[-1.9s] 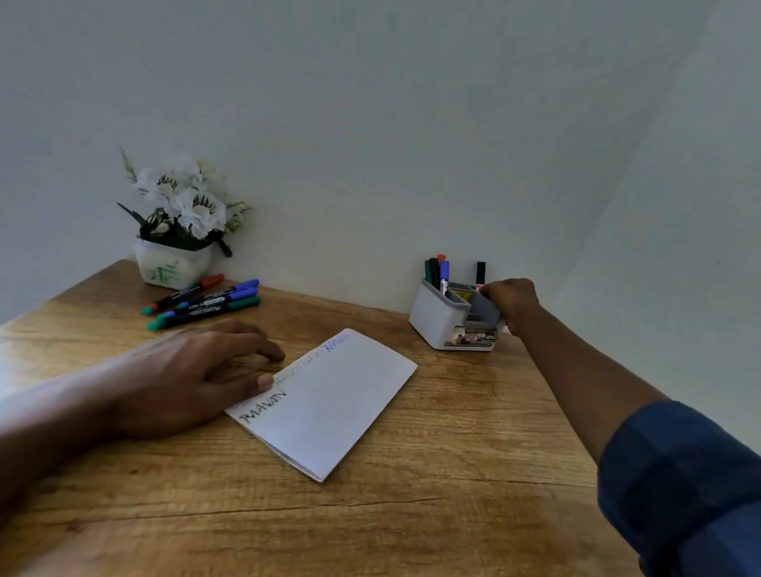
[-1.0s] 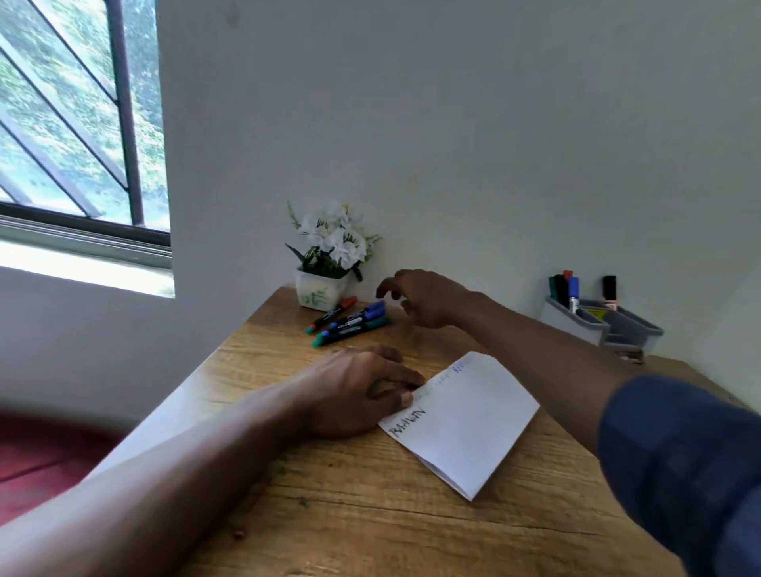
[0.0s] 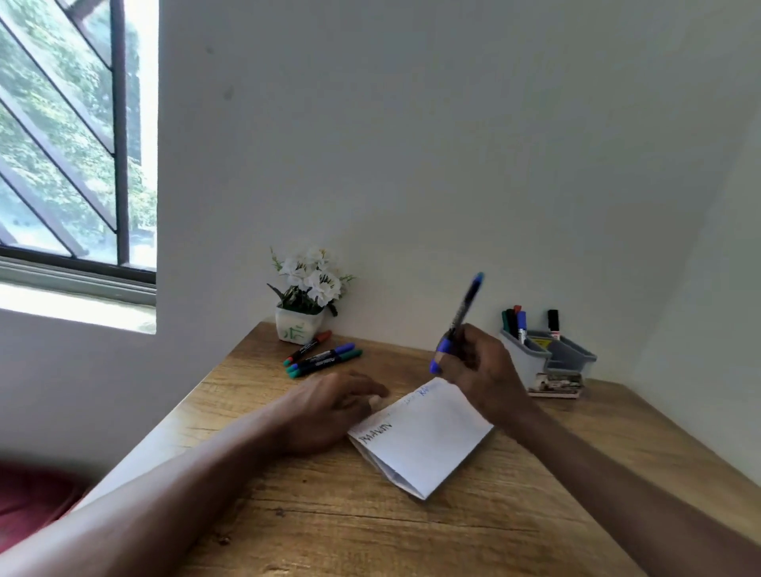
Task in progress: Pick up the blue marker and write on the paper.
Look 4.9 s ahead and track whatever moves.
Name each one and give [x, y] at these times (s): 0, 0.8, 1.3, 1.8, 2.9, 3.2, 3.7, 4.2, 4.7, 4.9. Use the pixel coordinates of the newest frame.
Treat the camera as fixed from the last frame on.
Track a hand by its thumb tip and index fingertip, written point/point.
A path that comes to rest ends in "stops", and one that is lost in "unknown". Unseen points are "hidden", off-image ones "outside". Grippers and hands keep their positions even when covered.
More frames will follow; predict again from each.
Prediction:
black marker with blue ends: [459, 321] [459, 395] [451, 407] [453, 408] [482, 398] [449, 440] [460, 422] [442, 416] [432, 405] [427, 408]
blue marker cap: [440, 356] [410, 398] [413, 412] [414, 413] [352, 397] [353, 400] [347, 402] stops
folded white paper: [423, 435] [423, 435] [423, 435] [423, 435] [423, 435] [439, 431] [419, 445] [412, 459] stops
left hand: [377, 400]/[391, 388] [401, 404]/[400, 381] [395, 408]/[412, 410] [397, 405]/[410, 422] [352, 396]/[342, 385] [351, 401]/[341, 385] [363, 428]/[351, 381] stops
right hand: [440, 357]/[441, 353] [439, 376]/[421, 389] [428, 392]/[419, 403] [432, 391]/[421, 402] [443, 374]/[425, 392] [401, 429]/[399, 410] [412, 396]/[396, 401] [391, 416]/[384, 418] [389, 426]/[395, 428] [382, 427]/[392, 432]

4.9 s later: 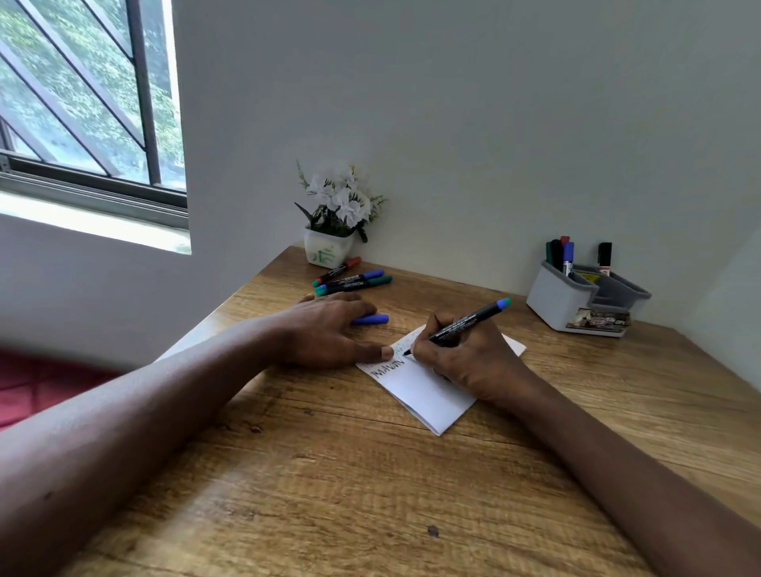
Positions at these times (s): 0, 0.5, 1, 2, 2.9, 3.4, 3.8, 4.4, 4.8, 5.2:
black marker with blue ends: [459, 327] [457, 327] [467, 324] [468, 322] [469, 322] [472, 320] [470, 319] [484, 322] [479, 320] [467, 322]
blue marker cap: [372, 320] [372, 320] [372, 320] [372, 321] [371, 321] [372, 321] [371, 321] [384, 308] [407, 315] [426, 323]
left hand: [394, 348]/[379, 304] [393, 347]/[378, 305] [393, 347]/[379, 304] [393, 347]/[379, 304] [392, 346]/[378, 303] [392, 346]/[378, 303] [392, 344]/[380, 303] [375, 308]/[382, 303] [400, 314]/[405, 307] [414, 321]/[420, 321]
right hand: [409, 347]/[420, 353] [408, 345]/[418, 352] [416, 342]/[433, 354] [414, 340]/[434, 351] [420, 337]/[436, 349] [421, 331]/[434, 344] [423, 331]/[433, 343] [452, 312]/[438, 309] [455, 313]/[437, 306] [439, 313]/[443, 321]

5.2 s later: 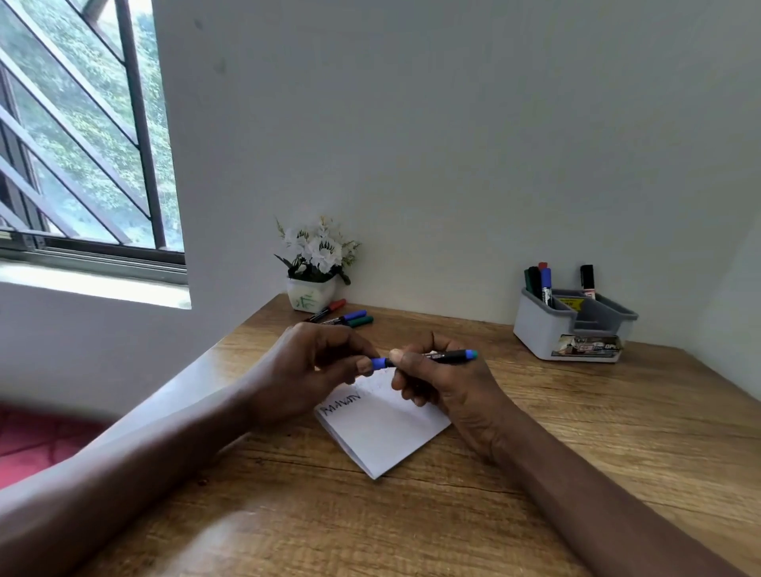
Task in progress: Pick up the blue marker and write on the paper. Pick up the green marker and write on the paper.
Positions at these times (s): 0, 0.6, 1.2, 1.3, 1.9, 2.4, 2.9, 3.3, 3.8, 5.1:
black marker with blue ends: [421, 359] [426, 337] [530, 304] [575, 277] [600, 292] stops
blue marker cap: [378, 363] [378, 328] [552, 268] [601, 248] [606, 272] [607, 277] stops
black marker with green ends: [346, 325] [346, 325] [346, 325] [346, 325] [346, 325] [346, 325] [346, 325] [338, 325] [437, 289] [410, 356]
green marker cap: [361, 321] [361, 321] [361, 321] [361, 321] [361, 321] [361, 321] [361, 321] [375, 321] [398, 322] [382, 366]
left hand: [370, 362]/[378, 361] [368, 336]/[370, 336] [372, 377]/[383, 358] [374, 377]/[389, 364] [371, 375]/[392, 360] [375, 376]/[390, 361] [370, 379]/[377, 352] [371, 381]/[379, 346] [371, 342]/[368, 272] [366, 360]/[391, 351]
right hand: [389, 353]/[394, 360] [411, 320]/[395, 325] [528, 293]/[562, 267] [570, 269]/[624, 232] [598, 291]/[609, 256] [539, 268]/[532, 240] [357, 314]/[349, 302] [353, 325]/[337, 312] [397, 303]/[412, 301] [404, 339]/[407, 364]

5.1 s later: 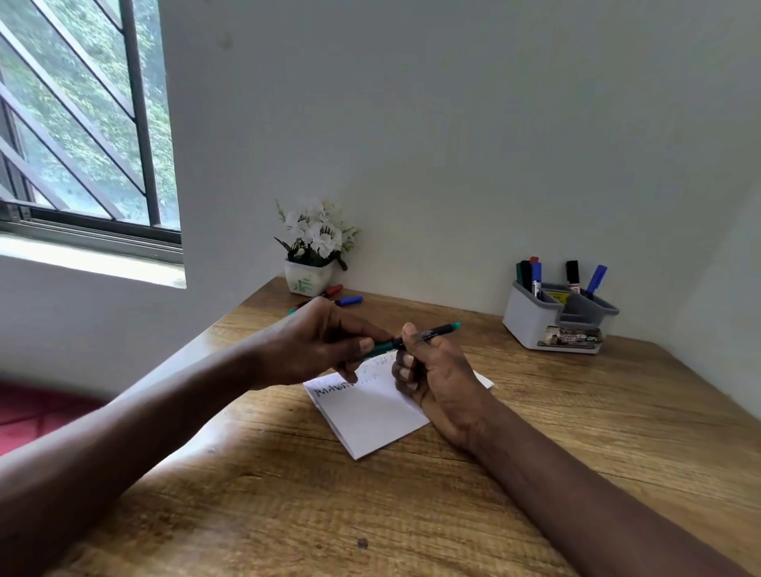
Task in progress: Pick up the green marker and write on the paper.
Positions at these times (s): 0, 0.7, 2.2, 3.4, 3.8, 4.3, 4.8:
black marker with green ends: [407, 340] [428, 332] [433, 356] [427, 345] stops
green marker cap: [379, 349] [341, 307] [339, 345] stops
left hand: [366, 342]/[389, 335] [334, 326]/[338, 309] [359, 380]/[343, 325] [361, 389]/[344, 330] stops
right hand: [402, 324]/[405, 347] [406, 327]/[403, 333] [389, 370]/[389, 364] [385, 360]/[399, 372] stops

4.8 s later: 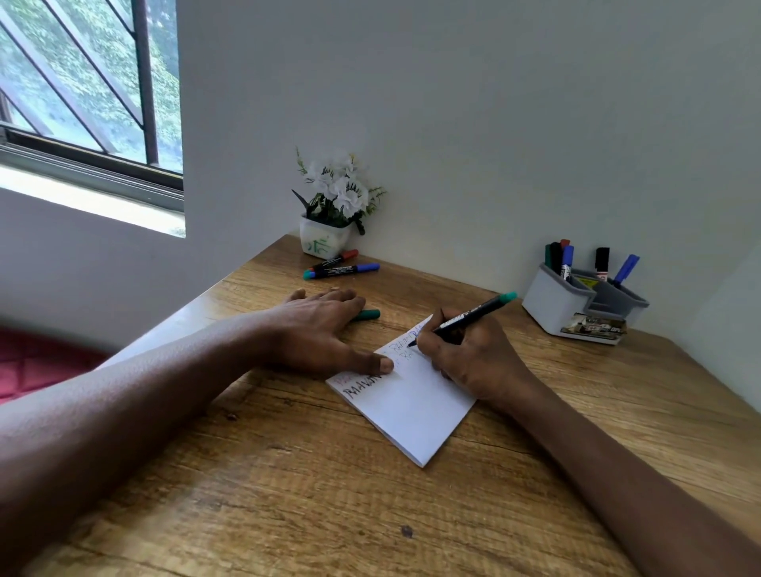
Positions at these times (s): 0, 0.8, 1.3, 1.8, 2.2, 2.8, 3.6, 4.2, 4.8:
black marker with green ends: [464, 319] [470, 319] [472, 318] [471, 317] [476, 315] [502, 319] [491, 325] [495, 311] [489, 316]
green marker cap: [367, 314] [366, 316] [366, 317] [366, 315] [366, 316] [375, 315] [408, 319] [438, 314] [435, 319]
left hand: [390, 360]/[367, 295] [391, 360]/[368, 296] [390, 361]/[368, 299] [391, 360]/[369, 297] [389, 357]/[368, 296] [370, 313]/[373, 291] [385, 318]/[400, 312] [413, 319]/[416, 312] [412, 324]/[410, 321]
right hand: [415, 330]/[426, 343] [420, 330]/[435, 344] [423, 327]/[436, 342] [423, 326]/[433, 340] [425, 324]/[437, 340] [461, 300]/[435, 306] [441, 313]/[436, 315] [440, 300]/[442, 314] [469, 284]/[461, 308]

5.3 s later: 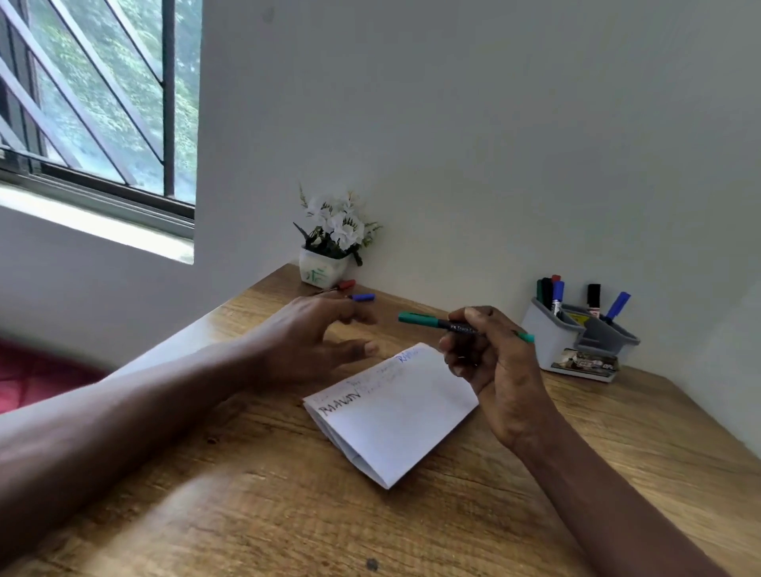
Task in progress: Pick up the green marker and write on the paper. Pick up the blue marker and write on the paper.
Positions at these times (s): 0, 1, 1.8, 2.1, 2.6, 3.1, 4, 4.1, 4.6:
black marker with green ends: [466, 328] [655, 289] [623, 307] [605, 316] stops
green marker cap: [417, 319] [654, 255] [630, 283] [607, 301] stops
black marker with blue cap: [348, 297] [348, 297] [348, 297] [348, 297] [348, 297] [335, 299] [445, 339] [448, 342] [446, 348]
left hand: [376, 346]/[377, 318] [374, 364]/[381, 337] [371, 367]/[382, 337] [372, 365]/[382, 335] [376, 367]/[381, 334] [374, 369]/[378, 332] [402, 350]/[410, 327] [404, 351]/[419, 336] [398, 345]/[434, 342]
right hand: [465, 309]/[448, 319] [645, 288]/[652, 277] [606, 309]/[612, 300] [592, 324]/[604, 338] [470, 294]/[463, 289] [352, 299]/[332, 288] [432, 325]/[418, 339] [430, 328]/[419, 345] [427, 331]/[423, 349]

